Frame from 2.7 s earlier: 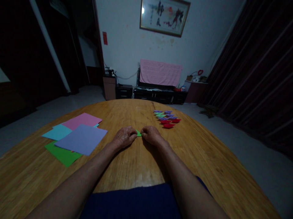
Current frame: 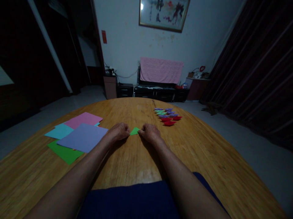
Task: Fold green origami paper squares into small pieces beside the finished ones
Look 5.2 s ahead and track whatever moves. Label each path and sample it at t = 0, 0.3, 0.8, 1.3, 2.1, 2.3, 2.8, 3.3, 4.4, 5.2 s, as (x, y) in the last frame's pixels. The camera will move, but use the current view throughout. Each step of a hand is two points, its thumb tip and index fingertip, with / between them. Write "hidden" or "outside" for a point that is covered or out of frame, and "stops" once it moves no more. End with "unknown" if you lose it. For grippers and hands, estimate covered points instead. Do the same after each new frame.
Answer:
small folded green origami paper: (135, 131) (136, 131) (135, 130) (132, 124) (134, 121) (136, 121) (136, 122) stops
right hand: (140, 131)/(142, 131) (139, 131)/(141, 130) (137, 132)/(138, 131) (134, 126)/(133, 119) (135, 124)/(135, 119) (135, 124)/(135, 120) (135, 125)/(136, 121) (136, 127)/(134, 123) (134, 122)/(136, 118) (132, 127)/(132, 122)

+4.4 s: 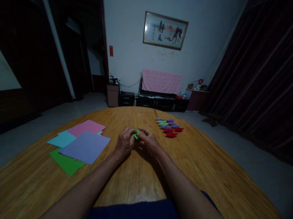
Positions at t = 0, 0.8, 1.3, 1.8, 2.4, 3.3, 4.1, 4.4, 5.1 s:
small folded green origami paper: (136, 134) (138, 135) (139, 134) (137, 137) (132, 138) (133, 139) (132, 141) (132, 143) (132, 149)
left hand: (132, 135)/(137, 134) (137, 136)/(138, 135) (137, 136)/(138, 136) (136, 136)/(136, 137) (132, 134)/(131, 136) (133, 137)/(131, 139) (133, 139)/(132, 141) (133, 139)/(130, 144) (129, 150)/(130, 152)
right hand: (137, 133)/(139, 129) (135, 137)/(135, 132) (135, 137)/(135, 134) (135, 140)/(135, 134) (135, 137)/(134, 137) (132, 142)/(133, 137) (134, 146)/(133, 144) (136, 143)/(133, 144) (138, 151)/(133, 152)

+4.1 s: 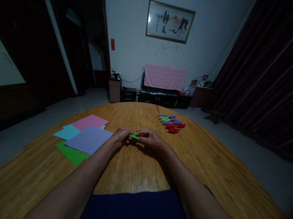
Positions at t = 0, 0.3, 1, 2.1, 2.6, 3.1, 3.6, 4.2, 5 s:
small folded green origami paper: (134, 136) (135, 138) (134, 143) (135, 145) (135, 144) (134, 144) (134, 144) (135, 145) (137, 145)
left hand: (136, 133)/(134, 135) (135, 134)/(133, 139) (131, 144)/(133, 146) (131, 142)/(129, 149) (133, 144)/(129, 148) (132, 143)/(128, 147) (131, 143)/(127, 148) (136, 138)/(135, 139) (136, 141)/(136, 143)
right hand: (137, 140)/(136, 138) (139, 137)/(136, 139) (140, 145)/(135, 146) (138, 142)/(138, 146) (138, 141)/(135, 141) (139, 141)/(135, 141) (139, 142)/(136, 142) (139, 141)/(136, 141) (143, 144)/(144, 148)

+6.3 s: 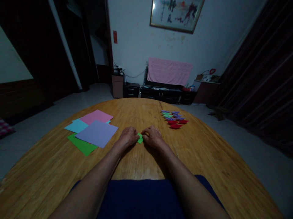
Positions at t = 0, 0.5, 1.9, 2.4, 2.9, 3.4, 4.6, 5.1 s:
small folded green origami paper: (140, 139) (139, 139) (140, 133) (140, 132) (139, 135) (140, 134) (141, 137) (141, 137)
left hand: (138, 136)/(137, 137) (138, 138)/(137, 138) (142, 131)/(140, 130) (142, 133)/(140, 130) (141, 131)/(139, 130) (140, 129)/(138, 131) (138, 138)/(138, 140) (140, 138)/(135, 142)
right hand: (143, 135)/(142, 134) (142, 139)/(142, 138) (141, 130)/(140, 133) (139, 132)/(142, 137) (140, 132)/(143, 138) (142, 129)/(144, 134) (143, 138)/(141, 138) (144, 137)/(144, 141)

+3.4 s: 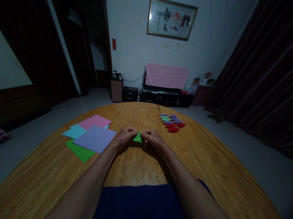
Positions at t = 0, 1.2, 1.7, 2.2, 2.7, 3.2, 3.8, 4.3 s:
left hand: (138, 134)/(136, 135) (136, 143)/(136, 145) (139, 142)/(134, 147) (136, 142)/(131, 145) (136, 141)/(133, 145) stops
right hand: (140, 134)/(142, 138) (142, 142)/(139, 142) (142, 141)/(143, 146) (142, 140)/(140, 143) (142, 140)/(141, 143) (143, 141)/(142, 144) (143, 140)/(141, 142) (143, 140)/(139, 139)

